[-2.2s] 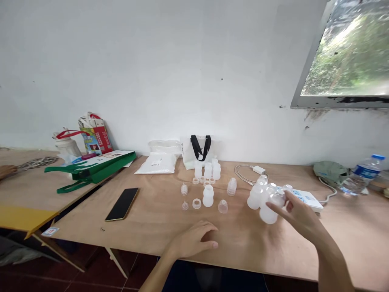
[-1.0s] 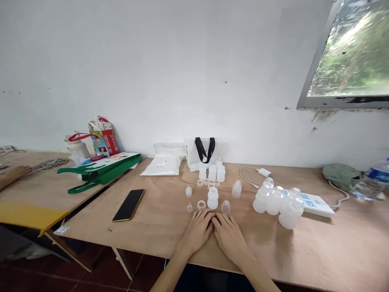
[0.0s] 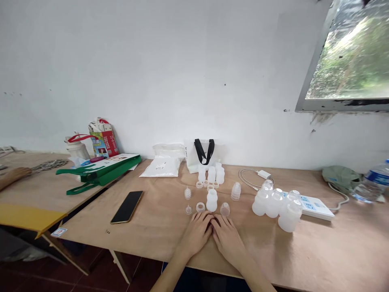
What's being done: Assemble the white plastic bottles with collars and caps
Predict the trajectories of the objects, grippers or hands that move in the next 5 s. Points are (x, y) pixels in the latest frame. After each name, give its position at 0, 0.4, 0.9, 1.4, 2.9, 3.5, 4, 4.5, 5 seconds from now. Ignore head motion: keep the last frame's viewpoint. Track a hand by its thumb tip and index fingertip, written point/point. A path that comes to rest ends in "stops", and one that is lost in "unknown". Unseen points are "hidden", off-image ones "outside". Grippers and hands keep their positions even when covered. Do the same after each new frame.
white screw collar: (200, 207) (200, 207) (200, 207) (201, 208) (209, 214) (211, 213) (211, 211) (218, 219) (216, 222)
clear silicone nipple: (188, 209) (188, 209) hidden hidden (216, 214) (212, 216) (212, 214) (218, 221) (216, 223)
left hand: (211, 226)/(217, 220) (206, 222)/(214, 217) (188, 216)/(197, 209) (195, 214)/(202, 207) (209, 213)/(209, 208) (211, 213)/(216, 206) (212, 211)/(212, 201) (217, 221)/(217, 214) (212, 225)/(214, 222)
right hand: (218, 231)/(209, 225) (218, 231)/(209, 224) (217, 230)/(209, 224) (217, 230)/(209, 223) (218, 220)/(218, 214) (213, 225)/(208, 215) (216, 224)/(209, 213) (218, 220)/(217, 216) (218, 222)/(217, 223)

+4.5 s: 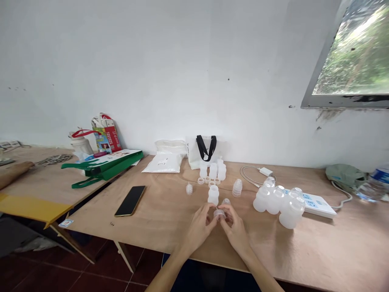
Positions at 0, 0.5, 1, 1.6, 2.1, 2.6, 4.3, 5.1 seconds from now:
white plastic bottle body: (213, 195) (213, 195) (213, 195) (213, 195) (213, 195) (213, 195) (213, 195) (209, 207)
white screw collar: (219, 214) (217, 217) (218, 221) (215, 219) (214, 219) (216, 219) (228, 191) (220, 201)
clear silicone nipple: (219, 216) (217, 218) (216, 218) (215, 218) (214, 219) (217, 219) (229, 190) (225, 201)
left hand: (218, 216)/(218, 210) (213, 220)/(215, 217) (213, 224)/(216, 222) (210, 220)/(210, 223) (210, 218)/(209, 223) (211, 220)/(209, 226) (215, 200)/(209, 187) (212, 212)/(208, 200)
right hand: (219, 215)/(218, 211) (219, 218)/(218, 218) (221, 220)/(219, 221) (217, 217)/(213, 219) (217, 217)/(212, 220) (219, 220)/(217, 222) (229, 207)/(235, 189) (226, 206)/(223, 194)

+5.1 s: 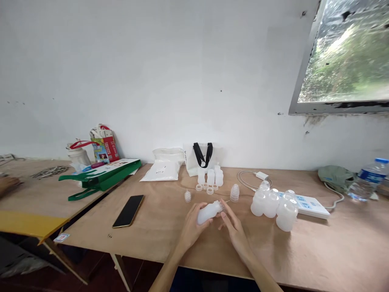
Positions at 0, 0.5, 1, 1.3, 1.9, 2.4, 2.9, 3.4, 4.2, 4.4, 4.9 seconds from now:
white screw collar: (218, 207) (215, 214) (215, 216) (217, 217) (215, 217) (219, 218) (218, 217) (208, 209) (213, 205) (219, 210) (216, 212)
clear silicone nipple: (222, 207) (219, 214) (221, 217) (221, 218) hidden hidden (224, 216) (209, 205) (216, 200) (224, 208) (222, 212)
clear dome cap: (224, 208) (224, 208) (224, 208) (224, 208) (224, 208) (224, 208) (224, 208) (224, 208) (231, 201) (229, 204) (224, 211)
left hand: (211, 219)/(207, 207) (200, 206)/(199, 212) (203, 208)/(201, 212) (203, 209)/(201, 213) (205, 211)/(201, 212) (208, 215)/(204, 212) (212, 230)/(208, 215) (215, 227)/(213, 219) (212, 221)/(209, 213) (212, 222)/(208, 209) (205, 212)/(203, 210)
right hand: (223, 212)/(220, 199) (219, 218)/(216, 211) (219, 218)/(217, 214) (221, 214)/(222, 223) (223, 215)/(224, 226) (223, 215)/(226, 229) (221, 216)/(224, 225) (220, 221)/(216, 222) (234, 203)/(234, 197) (233, 207)/(232, 198) (224, 217)/(221, 208)

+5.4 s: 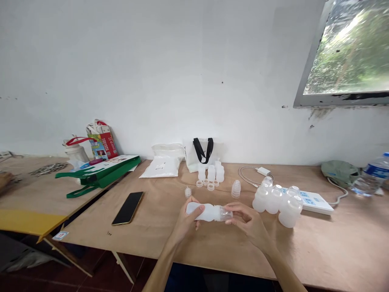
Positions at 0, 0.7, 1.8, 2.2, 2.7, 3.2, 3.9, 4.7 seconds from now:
white plastic bottle body: (201, 212) (202, 212) (276, 209) (279, 208) (281, 208) stops
white screw collar: (217, 213) (218, 213) (281, 200) (285, 199) stops
clear dome cap: (226, 213) (226, 214) (283, 195) (287, 195) stops
left hand: (205, 205)/(199, 209) (202, 208)/(198, 206) (218, 234)/(220, 222) (218, 234)/(220, 223) (218, 232)/(219, 221) (217, 227)/(216, 214) stops
right hand: (226, 220)/(225, 212) (226, 209)/(217, 208) (275, 199)/(278, 194) (281, 201)/(282, 192) (272, 197)/(274, 189) (220, 227)/(214, 215) stops

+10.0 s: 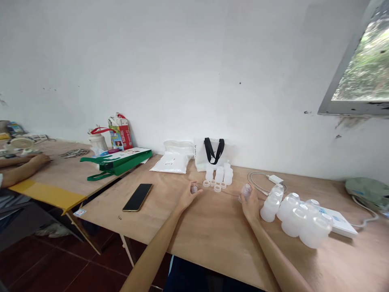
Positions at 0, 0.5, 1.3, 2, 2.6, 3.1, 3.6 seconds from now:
clear dome cap: (247, 190) (248, 188) (236, 207) (242, 212) stops
clear dome cap: (246, 192) (244, 190) (231, 204) stops
right hand: (241, 190)/(248, 184) (243, 189)/(249, 182) (229, 209)/(232, 201) (234, 216)/(238, 200) (239, 209)/(242, 199) (237, 211)/(238, 202) (238, 210)/(239, 201)

